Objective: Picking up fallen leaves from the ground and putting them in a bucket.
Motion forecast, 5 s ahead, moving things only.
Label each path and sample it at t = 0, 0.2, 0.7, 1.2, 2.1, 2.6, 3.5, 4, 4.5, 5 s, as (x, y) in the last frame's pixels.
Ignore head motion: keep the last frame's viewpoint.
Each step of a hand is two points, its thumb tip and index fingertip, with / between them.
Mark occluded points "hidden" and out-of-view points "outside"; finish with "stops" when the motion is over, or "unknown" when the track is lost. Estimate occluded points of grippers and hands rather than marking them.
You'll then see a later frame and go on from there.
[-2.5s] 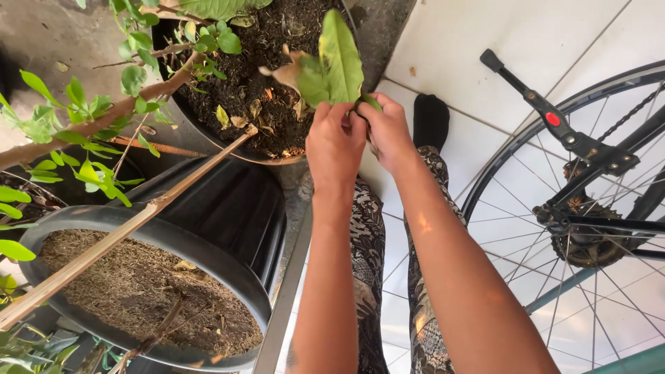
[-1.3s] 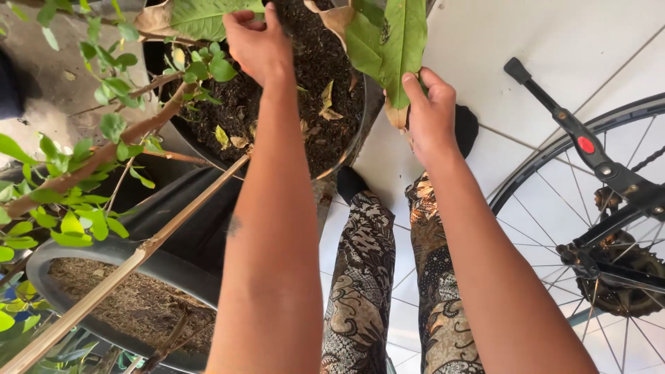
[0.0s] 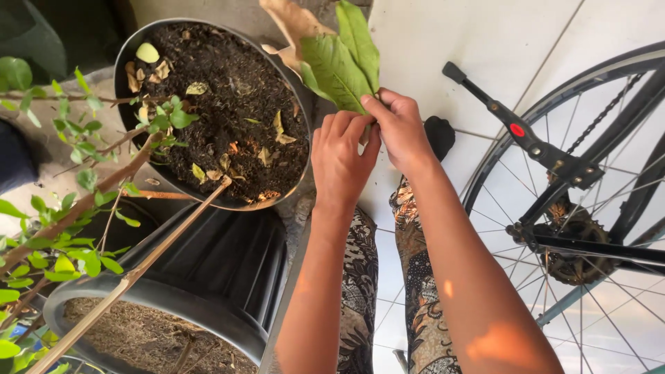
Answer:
bunch of green and brown leaves: (335, 60) (388, 49) outside outside (459, 12) (494, 27) hidden hidden hidden hidden
left hand: (374, 129)/(370, 119) (402, 109)/(396, 103) outside outside (406, 100)/(407, 96) (538, 167)/(536, 158) unknown
right hand: (365, 99)/(364, 109) (407, 81)/(399, 87) (431, 25)/(424, 26) (437, 27)/(429, 28) (457, 61)/(447, 56) (514, 89)/(499, 90) unknown

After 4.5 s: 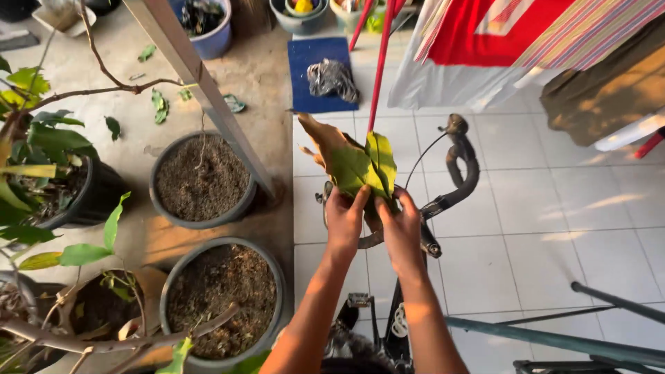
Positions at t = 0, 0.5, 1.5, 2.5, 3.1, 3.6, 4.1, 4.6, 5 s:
bunch of green and brown leaves: (353, 163) (363, 99) (368, 32) outside outside outside hidden hidden hidden
left hand: (366, 190)/(362, 182) (364, 115)/(364, 113) (363, 38)/(368, 40) outside outside/(104, 3) (120, 5)/(127, 19) (110, 26)/(114, 37) (56, 81)/(56, 86) (54, 107)/(50, 109)
right hand: (379, 198)/(379, 191) (378, 139)/(385, 132) (381, 38)/(380, 41) outside outside outside outside (66, 41)/(71, 48) (68, 81)/(69, 87)

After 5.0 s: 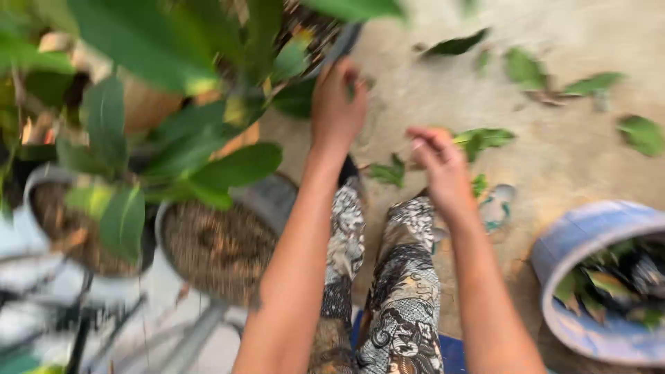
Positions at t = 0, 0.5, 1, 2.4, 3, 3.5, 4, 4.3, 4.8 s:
small yellow leaf: hidden (292, 36) (292, 36) (348, 90) (426, 122) (457, 103) stops
smooth oval green leaf: hidden hidden hidden hidden (324, 76) (529, 180) stops
left hand: (359, 80)/(354, 69) (285, 41)/(272, 28) (275, 46)/(265, 48) (189, 35)/(187, 42) (376, 110)/(365, 78) (449, 179)/(443, 171) (456, 189)/(454, 186) (426, 196)/(426, 193) (423, 176)/(421, 172)
right hand: (416, 144)/(410, 133) (319, 67)/(308, 52) (310, 57)/(303, 45) (356, 117)/(356, 99) (441, 143)/(444, 129) (493, 192)/(495, 185) (513, 227)/(507, 221) (475, 250)/(471, 246) (462, 213)/(466, 208)

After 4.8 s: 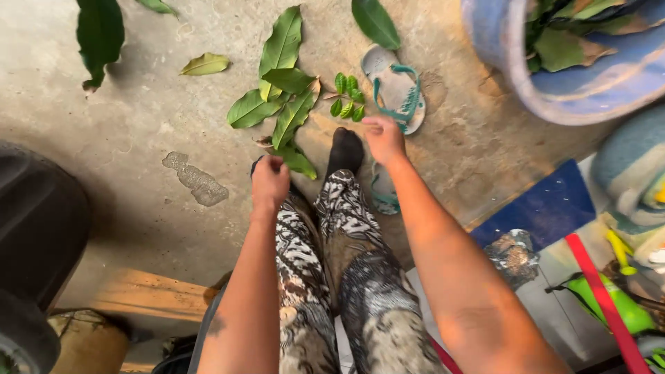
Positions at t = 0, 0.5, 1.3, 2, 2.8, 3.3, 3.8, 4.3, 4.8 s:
sprig of small green leaves: (347, 98) (349, 107) (480, 141) (555, 16) (655, 24) outside outside outside (654, 38)
left hand: (282, 166)/(278, 161) (312, 154)/(312, 155) (467, 141)/(457, 137) (546, 44)/(538, 46) (622, 36)/(610, 40) (585, 33)/(555, 9) (642, 46)/(624, 48) (652, 25)/(637, 25) (656, 63)/(640, 59)
right hand: (367, 132)/(364, 121) (360, 119)/(358, 111) (493, 163)/(502, 136) (623, 103)/(642, 81) (658, 46)/(661, 32) outside outside outside (632, 44)/(625, 32)

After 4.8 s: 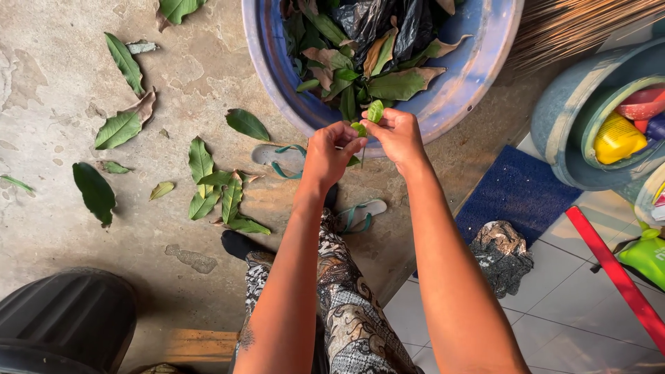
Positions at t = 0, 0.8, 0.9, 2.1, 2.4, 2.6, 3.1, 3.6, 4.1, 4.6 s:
sprig of small green leaves: (367, 119) (425, 113) (422, 114) (422, 104) (410, 110) (389, 119) (382, 108) (348, 113) hidden hidden
left hand: (364, 140)/(356, 140) (403, 138)/(374, 107) (407, 146)/(380, 119) (405, 110)/(398, 103) (397, 115)/(385, 116) (384, 116)/(379, 117) (372, 115)/(369, 111) (350, 112)/(347, 112) (367, 84)/(350, 57) (219, 215)/(214, 212)
right hand: (363, 123)/(363, 112) (418, 101)/(426, 91) (417, 101)/(423, 91) (412, 101)/(417, 90) (400, 108)/(410, 90) (430, 98)/(439, 87) (385, 114)/(381, 97) (423, 92)/(422, 85) (421, 120)/(425, 104) (236, 186)/(230, 177)

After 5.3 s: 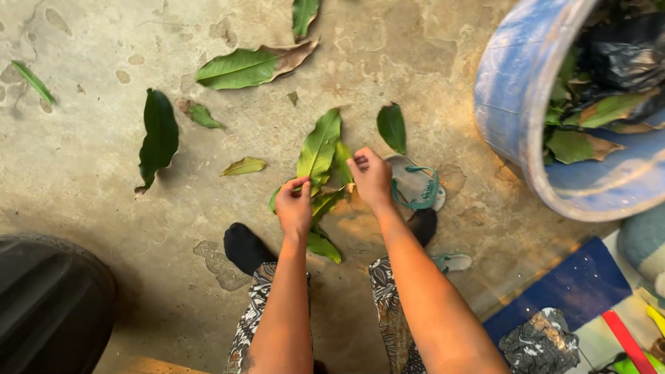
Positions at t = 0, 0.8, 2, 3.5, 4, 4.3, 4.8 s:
smooth oval green leaf: (392, 128) (392, 128) (390, 110) (630, 92) hidden hidden hidden
long green leaf: (318, 151) (646, 128) hidden hidden hidden hidden hidden
wavy green leaf: (276, 199) (276, 199) (276, 199) (276, 199) (300, 184) (304, 179) (299, 175)
small curled green leaf: (323, 246) (323, 246) (323, 246) (323, 246) (313, 246) (307, 232) (309, 198)
left hand: (308, 182)/(306, 178) (584, 169)/(567, 157) (350, 166)/(345, 163) (353, 185)/(346, 181) (277, 201)/(256, 203) (280, 193)/(262, 197) (293, 209)/(284, 211)
right hand: (349, 160)/(355, 158) (611, 143)/(585, 131) (424, 106)/(430, 102) (521, 148)/(530, 140) (323, 268)/(339, 260) (325, 248)/(327, 246) (324, 170)/(343, 155)

